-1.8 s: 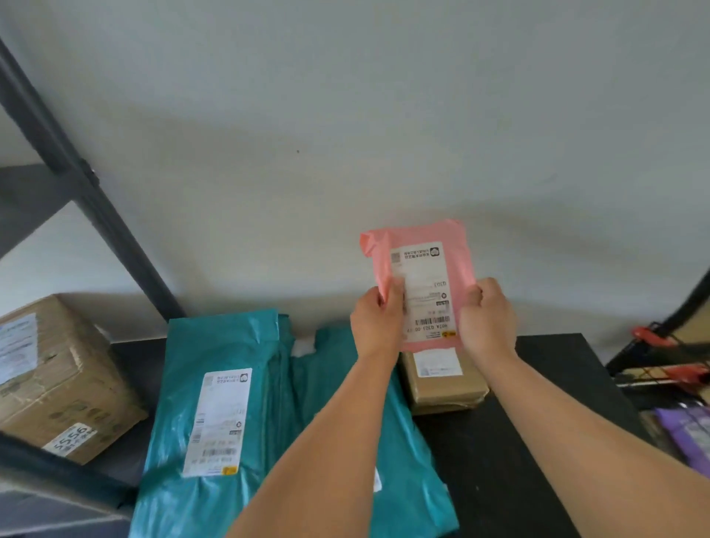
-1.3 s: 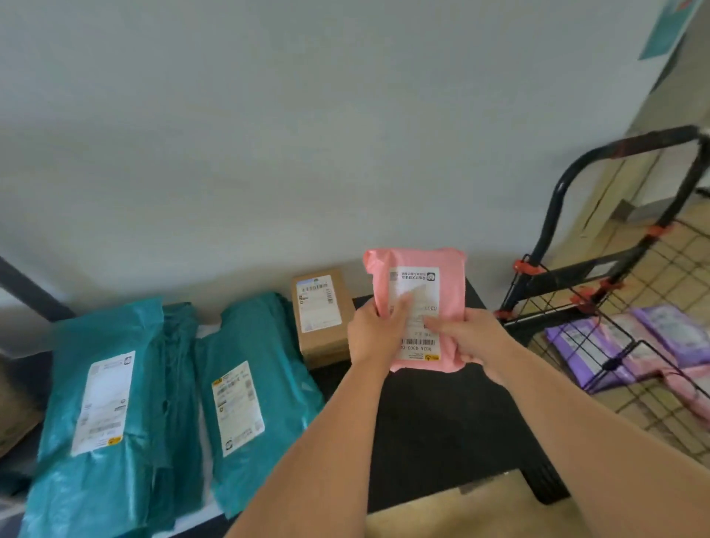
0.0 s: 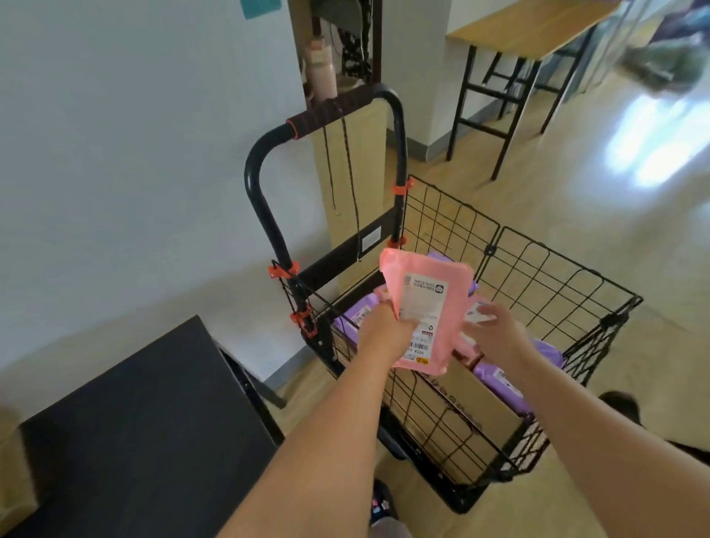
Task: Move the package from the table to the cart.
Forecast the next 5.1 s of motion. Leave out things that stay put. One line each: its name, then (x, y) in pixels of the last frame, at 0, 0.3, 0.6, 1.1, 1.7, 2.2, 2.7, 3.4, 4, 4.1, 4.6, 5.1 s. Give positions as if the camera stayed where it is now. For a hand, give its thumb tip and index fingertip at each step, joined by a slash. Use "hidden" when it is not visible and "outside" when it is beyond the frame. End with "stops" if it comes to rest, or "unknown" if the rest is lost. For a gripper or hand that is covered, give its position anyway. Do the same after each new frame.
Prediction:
small pink mailer bag: (424, 312) (459, 326) (489, 350) (525, 367) (520, 368) (520, 361) (514, 364) stops
left hand: (417, 316)/(410, 305) (442, 325)/(438, 325) (480, 338)/(471, 341) (489, 350)/(482, 344) (515, 379)/(501, 360) (487, 363)/(479, 354) (437, 342)/(420, 324) (297, 526)/(274, 493) outside outside outside outside
right hand: (464, 324)/(473, 312) (475, 317)/(511, 278) (498, 311)/(500, 313) (533, 326)/(543, 339) (515, 369)/(517, 362) (507, 352)/(510, 353) (459, 324)/(456, 324) (333, 444)/(328, 444) outside outside outside outside

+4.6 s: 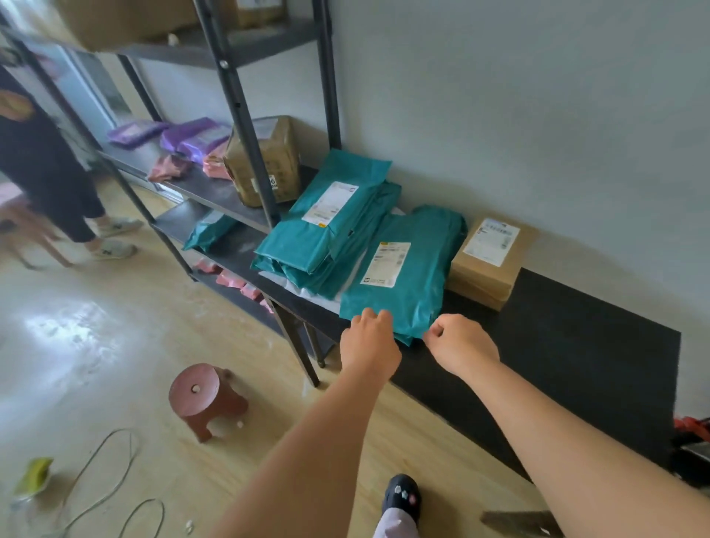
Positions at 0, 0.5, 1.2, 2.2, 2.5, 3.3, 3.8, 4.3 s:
flat teal mailer bag: (325, 210) (325, 210) (325, 210) (322, 213) (355, 213) (518, 332) outside outside
left hand: (381, 338)/(387, 316) (355, 236)/(358, 235) (320, 199)/(320, 191) (333, 191)/(322, 183) (347, 187)/(337, 174) (509, 277)/(497, 257) outside/(708, 451) outside
right hand: (427, 329)/(431, 339) (390, 249)/(389, 261) (347, 202)/(357, 205) (348, 198)/(358, 197) (382, 213)/(388, 206) (568, 352)/(576, 338) outside outside

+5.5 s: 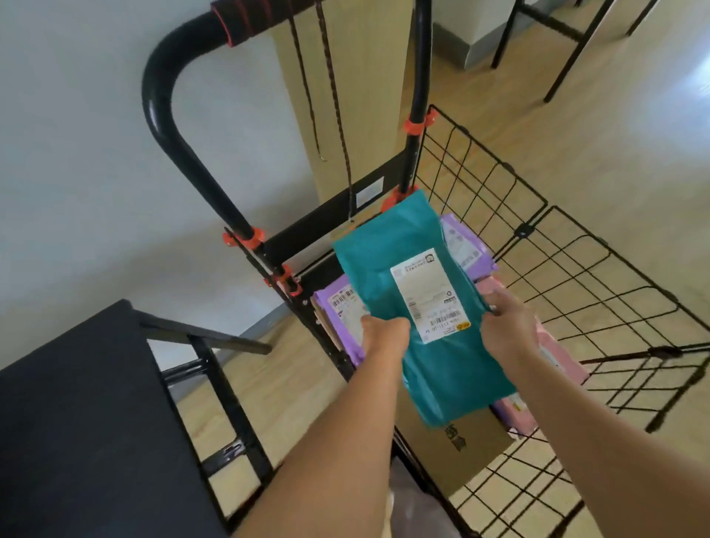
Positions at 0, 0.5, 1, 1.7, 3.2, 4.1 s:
flat teal mailer bag: (424, 307) (399, 348) (418, 391) (421, 392) (324, 473) (324, 473)
left hand: (403, 328)/(382, 318) (397, 359)/(369, 366) (404, 376)/(364, 375) (411, 380)/(399, 376) outside outside
right hand: (495, 320)/(470, 298) (463, 360)/(450, 358) (466, 384)/(464, 373) (444, 379)/(449, 384) outside outside

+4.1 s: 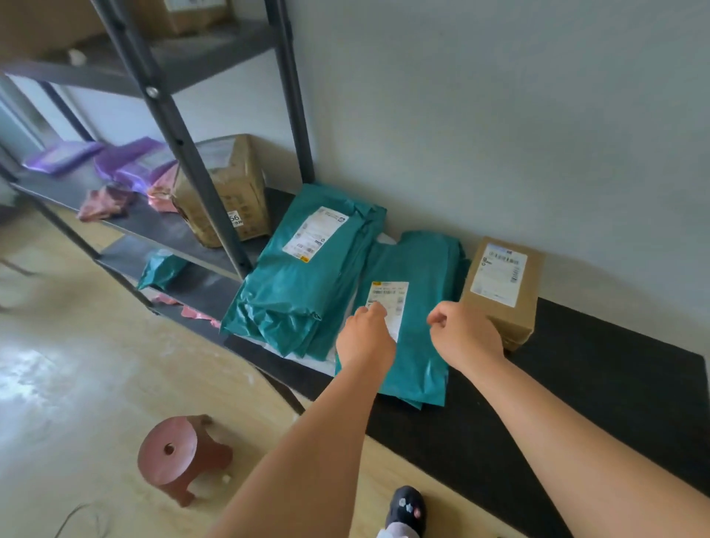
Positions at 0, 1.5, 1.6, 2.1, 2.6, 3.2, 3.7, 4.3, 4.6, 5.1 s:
wide teal mailer bag: (408, 316) (411, 318) (410, 316) (413, 308) (429, 284) (491, 305) outside outside outside outside
left hand: (374, 337)/(380, 310) (396, 288)/(373, 260) (395, 287)/(373, 260) (397, 268)/(374, 252) (403, 241)/(395, 258) (467, 261)/(449, 276) (670, 404)/(622, 400) outside outside outside
right hand: (436, 318)/(428, 314) (421, 287)/(447, 279) (421, 287)/(437, 280) (422, 277)/(427, 272) (447, 264)/(454, 256) (522, 305)/(525, 294) outside outside outside outside

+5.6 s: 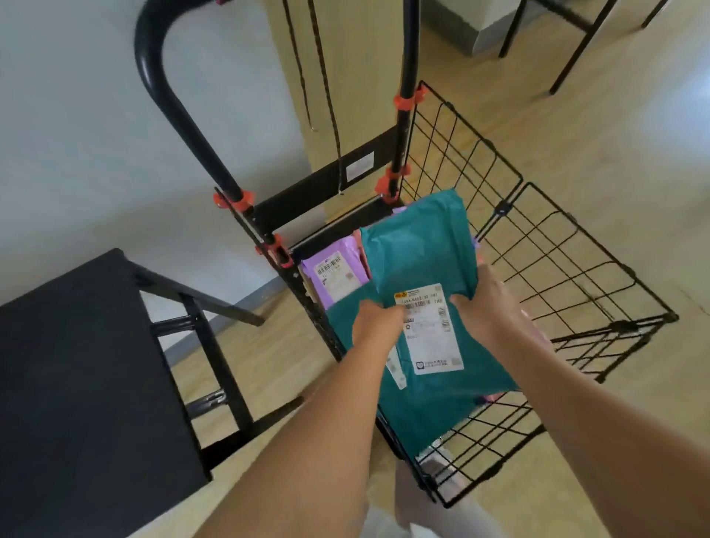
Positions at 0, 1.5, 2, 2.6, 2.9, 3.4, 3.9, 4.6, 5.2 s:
wide teal mailer bag: (435, 300) (401, 360) (378, 350) stops
left hand: (400, 309)/(387, 308) (388, 353)/(367, 344) (372, 331)/(359, 303) (198, 442)/(192, 397) outside/(67, 509) outside outside outside outside
right hand: (460, 293)/(469, 274) (410, 331)/(406, 314) (402, 304)/(390, 298) (249, 393)/(245, 387) (109, 517)/(113, 500) outside outside outside outside

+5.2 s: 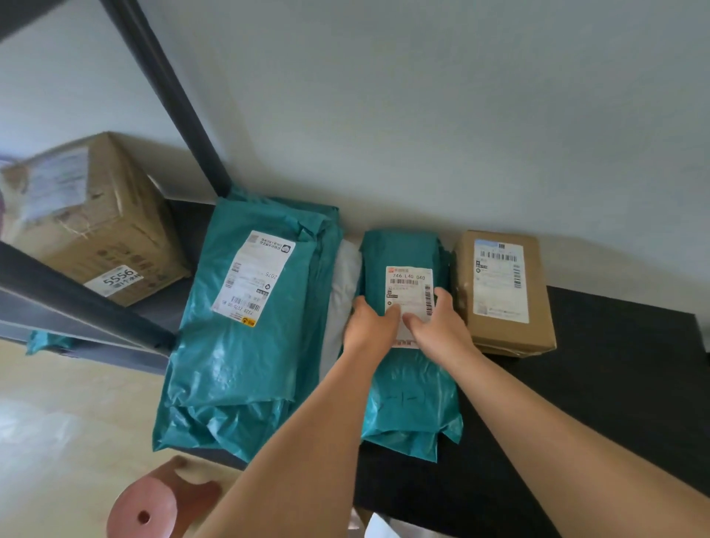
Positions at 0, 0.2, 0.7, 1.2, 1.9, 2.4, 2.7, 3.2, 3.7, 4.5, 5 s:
narrow teal mailer bag: (408, 338) (409, 339) (403, 349) (469, 377) outside outside outside outside outside outside outside
left hand: (394, 303)/(366, 300) (398, 298)/(368, 299) (394, 298)/(363, 298) (474, 322)/(446, 312) outside outside outside outside outside outside outside
right hand: (407, 311)/(430, 288) (405, 304)/(436, 281) (419, 308)/(444, 291) (497, 336)/(502, 336) outside outside outside outside outside outside outside

